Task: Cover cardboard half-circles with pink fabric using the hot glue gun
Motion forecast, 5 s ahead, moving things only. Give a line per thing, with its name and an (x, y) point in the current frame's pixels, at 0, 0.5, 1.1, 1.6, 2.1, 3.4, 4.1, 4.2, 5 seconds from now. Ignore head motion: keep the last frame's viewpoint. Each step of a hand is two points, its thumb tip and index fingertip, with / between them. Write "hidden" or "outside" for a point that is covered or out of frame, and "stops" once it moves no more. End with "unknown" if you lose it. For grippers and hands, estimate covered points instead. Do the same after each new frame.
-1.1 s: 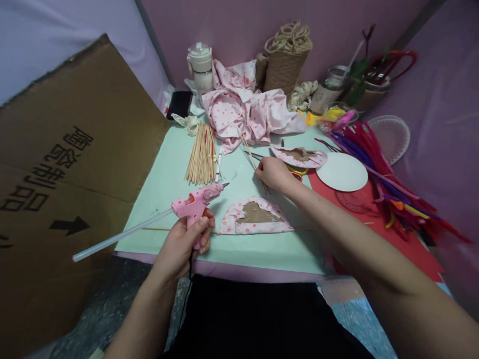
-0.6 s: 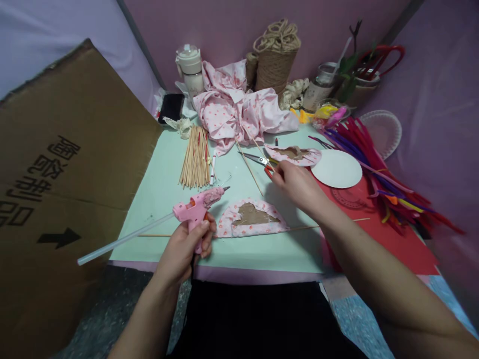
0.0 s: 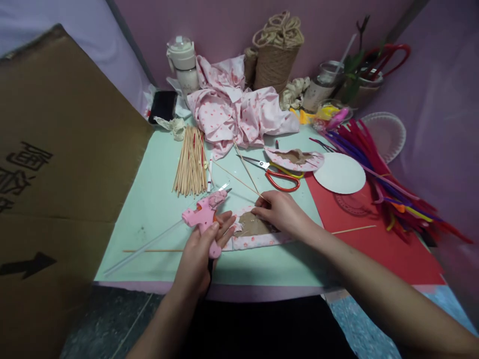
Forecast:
pink hot glue gun: (204, 212) (204, 212) (205, 212) (202, 213) (200, 212) (221, 217) (220, 217) (220, 217) (217, 214)
thin wooden skewer: (239, 182) (235, 182) (226, 190) (278, 168) (262, 169) (275, 166) (275, 167) (275, 167) (256, 174)
left hand: (219, 220)/(223, 218) (219, 218)/(226, 217) (219, 219)/(227, 216) (219, 221)/(226, 220) (219, 223)/(221, 226) (232, 229)/(217, 250) stops
right hand: (254, 209)/(258, 211) (255, 204)/(256, 209) (249, 203)/(250, 208) (272, 185)/(266, 198) (255, 185)/(255, 186) (270, 195)/(268, 191) (270, 196)/(268, 192) (270, 196)/(268, 192) (261, 196)/(263, 208)

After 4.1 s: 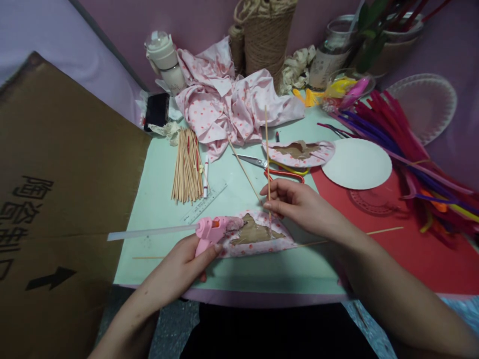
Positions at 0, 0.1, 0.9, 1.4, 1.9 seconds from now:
thin wooden skewer: (268, 171) (268, 171) (249, 179) stops
right hand: (264, 205)/(263, 198) (264, 204)/(263, 198) (254, 204)/(259, 216) stops

